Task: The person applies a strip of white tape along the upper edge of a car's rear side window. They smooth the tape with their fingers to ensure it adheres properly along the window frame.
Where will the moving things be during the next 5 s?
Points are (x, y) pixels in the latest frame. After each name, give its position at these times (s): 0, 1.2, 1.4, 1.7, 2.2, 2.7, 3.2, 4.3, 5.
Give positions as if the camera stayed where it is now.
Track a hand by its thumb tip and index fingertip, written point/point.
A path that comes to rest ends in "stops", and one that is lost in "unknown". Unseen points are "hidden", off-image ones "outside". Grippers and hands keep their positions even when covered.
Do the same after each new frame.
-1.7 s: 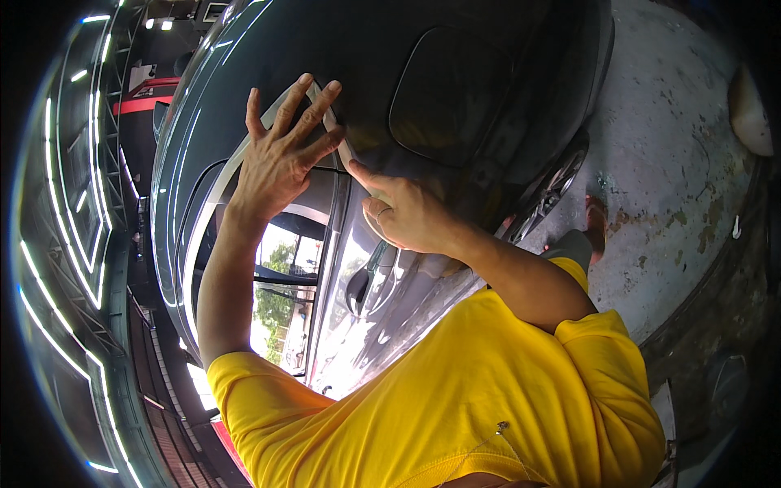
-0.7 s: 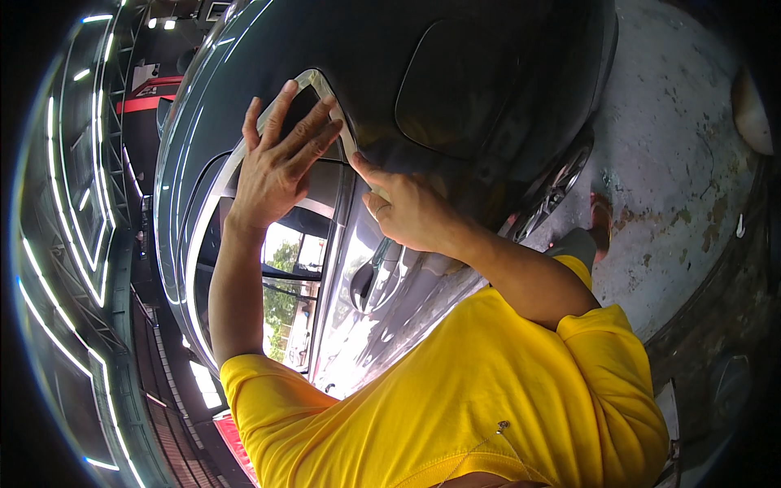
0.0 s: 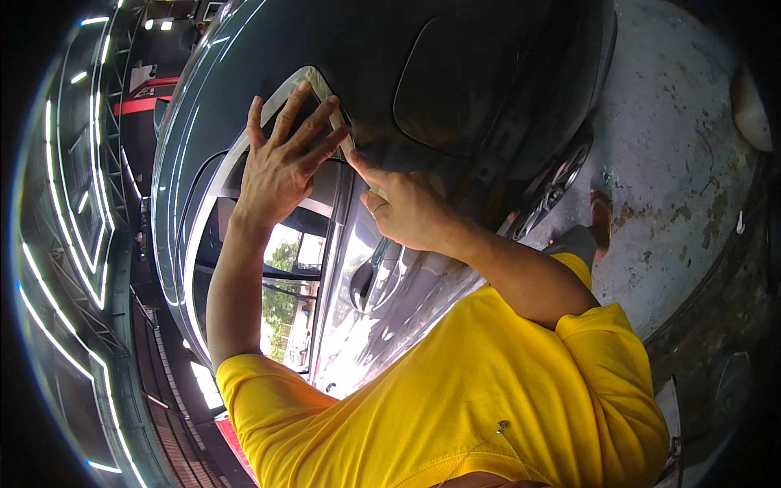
roll of white masking tape: (387, 211) (387, 223) (394, 241) (402, 256) (393, 257) (388, 257) (386, 260) (372, 258) (373, 256)
left hand: (309, 157)/(347, 134) (332, 166)/(354, 137) (334, 168)/(354, 140) (339, 161)/(362, 137) (336, 160)/(360, 134) (317, 173)/(355, 138) (321, 175)/(361, 144) (328, 174)/(355, 150) (321, 177)/(359, 152)
right hand: (368, 199)/(360, 149) (376, 204)/(369, 172) (385, 222)/(381, 188) (390, 233)/(388, 201) (379, 226)/(371, 200) (375, 225)/(364, 197) (373, 227)/(363, 199) (358, 224)/(349, 197) (359, 223)/(350, 194)

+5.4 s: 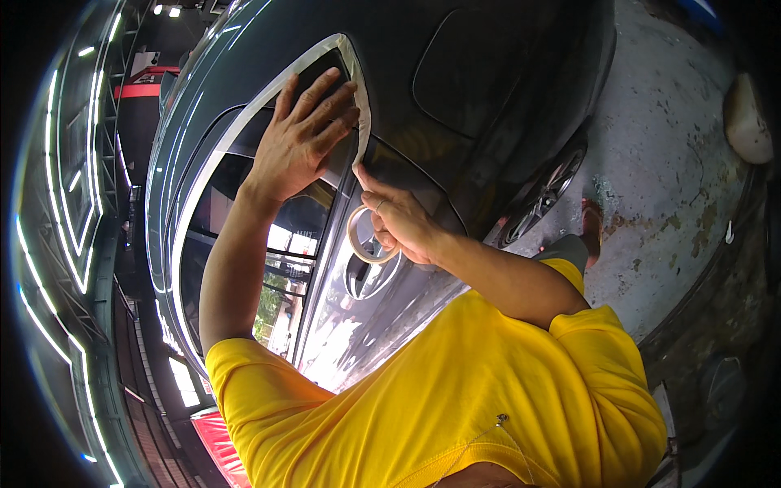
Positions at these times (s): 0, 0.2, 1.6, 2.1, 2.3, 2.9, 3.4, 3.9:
roll of white masking tape: (375, 234) (373, 235) (382, 231) (405, 208) (408, 204) (400, 196) (403, 188) (437, 148)
left hand: (325, 139)/(359, 112) (335, 151)/(367, 132) (353, 288)/(346, 262) (428, 328)/(428, 321) (473, 324)/(473, 309) (499, 381)/(499, 382) (477, 330)/(476, 325) (375, 315)/(332, 308)
right hand: (362, 195)/(354, 171) (363, 196)/(353, 171) (369, 195)/(363, 168) (386, 169)/(375, 142) (388, 166)/(376, 141) (383, 159)/(366, 140) (391, 151)/(369, 137) (421, 116)/(398, 102)

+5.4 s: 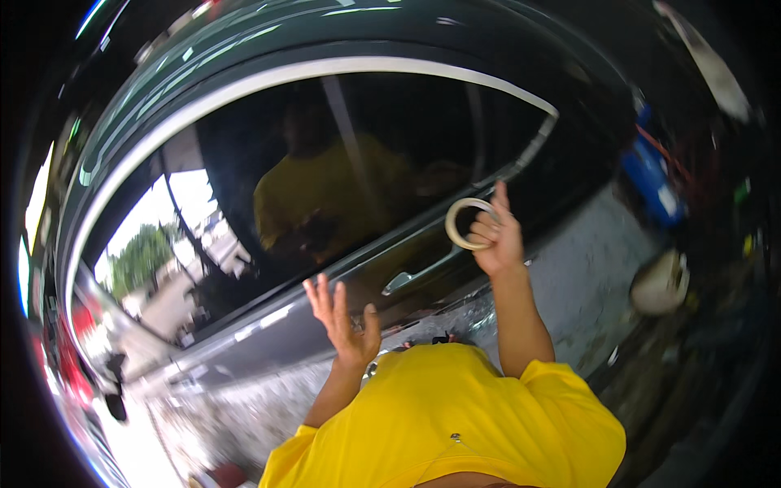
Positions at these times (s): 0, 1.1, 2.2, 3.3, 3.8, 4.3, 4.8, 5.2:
roll of white masking tape: (472, 223) (434, 224) (423, 255) (406, 257) (407, 255) (407, 275) (362, 282) (347, 281)
left hand: (366, 306)/(341, 282) (470, 186)/(493, 175) (453, 176)/(483, 184) (438, 190)/(459, 197) (440, 194)/(454, 199) (440, 193)/(460, 201) (446, 176)/(466, 192) (425, 187)/(449, 201)
right hand: (497, 200)/(500, 179) (466, 203)/(460, 187) (452, 235)/(445, 216) (428, 230)/(425, 213) (430, 229)/(428, 210) (428, 272)/(433, 245) (387, 269)/(401, 245) (376, 264)/(387, 239)

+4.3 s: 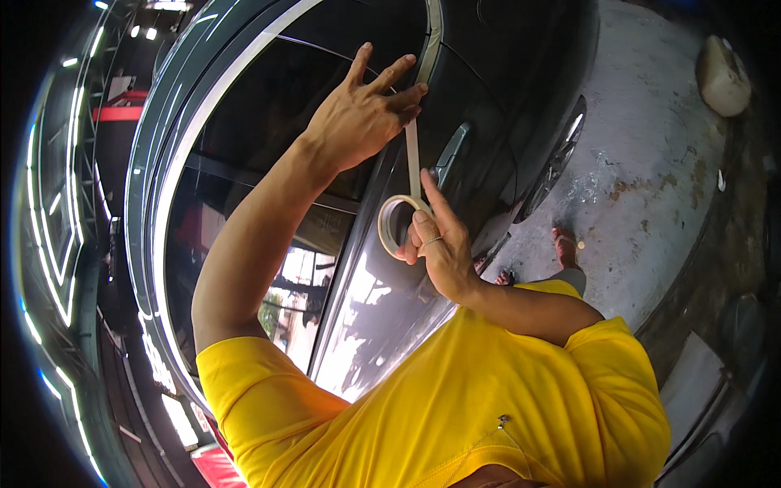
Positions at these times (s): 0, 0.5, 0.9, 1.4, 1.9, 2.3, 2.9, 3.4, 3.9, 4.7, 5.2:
roll of white masking tape: (406, 227) (379, 255) (367, 262) (358, 264) (354, 265) (357, 267) (361, 264) stops
left hand: (389, 121)/(418, 110) (382, 100)/(419, 97) (372, 125)/(408, 118) (362, 127)/(412, 120) (356, 118)/(414, 115) (360, 118)/(414, 112) (359, 133)/(403, 128) (357, 144)/(399, 140) (355, 148)/(399, 146) (351, 154)/(398, 146) (355, 171)/(391, 157)
right hand: (421, 212)/(419, 176) (388, 231)/(394, 195) (378, 231)/(380, 197) (369, 233)/(375, 198) (366, 234)/(372, 197) (371, 236)/(373, 198) (370, 231)/(372, 196) stops

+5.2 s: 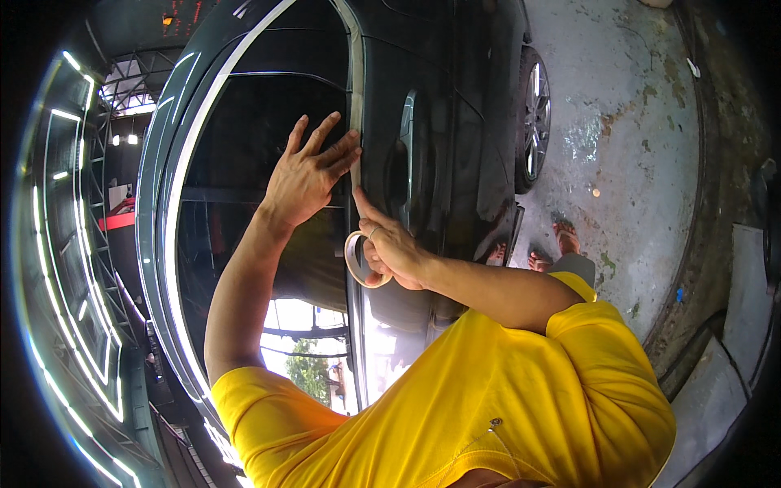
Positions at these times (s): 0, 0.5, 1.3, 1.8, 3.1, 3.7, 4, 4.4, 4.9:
roll of white masking tape: (369, 259) (367, 258) (368, 258) (368, 257) (373, 253) (373, 254) (370, 256) (374, 257) (383, 283)
left hand: (331, 175)/(359, 151) (374, 100)/(379, 57) (335, 102)/(356, 65) (332, 169)/(362, 137) (333, 185)/(363, 150) (337, 189)/(360, 168) (340, 191)/(360, 171) (346, 194)/(360, 178) (344, 198)/(365, 175)
right hand: (363, 223)/(357, 195) (361, 224)/(357, 194) (362, 223)/(360, 194) (363, 223)/(360, 193) (364, 219)/(362, 188) (363, 218)/(359, 185) (363, 220)/(359, 187) (365, 221)/(361, 192) (404, 255)/(391, 228)

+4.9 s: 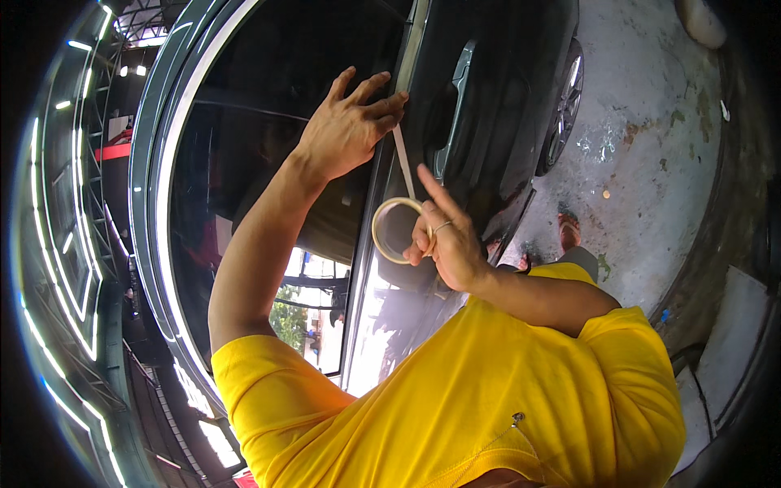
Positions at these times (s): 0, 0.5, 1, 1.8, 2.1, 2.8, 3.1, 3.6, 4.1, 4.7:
roll of white masking tape: (402, 231) (386, 290) (378, 310) (376, 322) (376, 324) (375, 318) (375, 312) (374, 308) stops
left hand: (372, 135)/(400, 114) (365, 113)/(402, 97) (357, 138)/(399, 121) (361, 142)/(397, 124) (362, 138)/(398, 122) (361, 136)/(398, 123) (359, 137)/(398, 122) (360, 112)/(404, 99) (349, 139)/(396, 127) (365, 187)/(390, 161)
right hand: (431, 204)/(419, 174) (400, 274)/(394, 241) (383, 301)/(384, 264) (377, 314)/(381, 272) (377, 318)/(381, 274) (377, 308)/(381, 269) (378, 299)/(379, 263) (375, 294)/(375, 259) (375, 293)/(375, 258) (380, 288)/(378, 253)

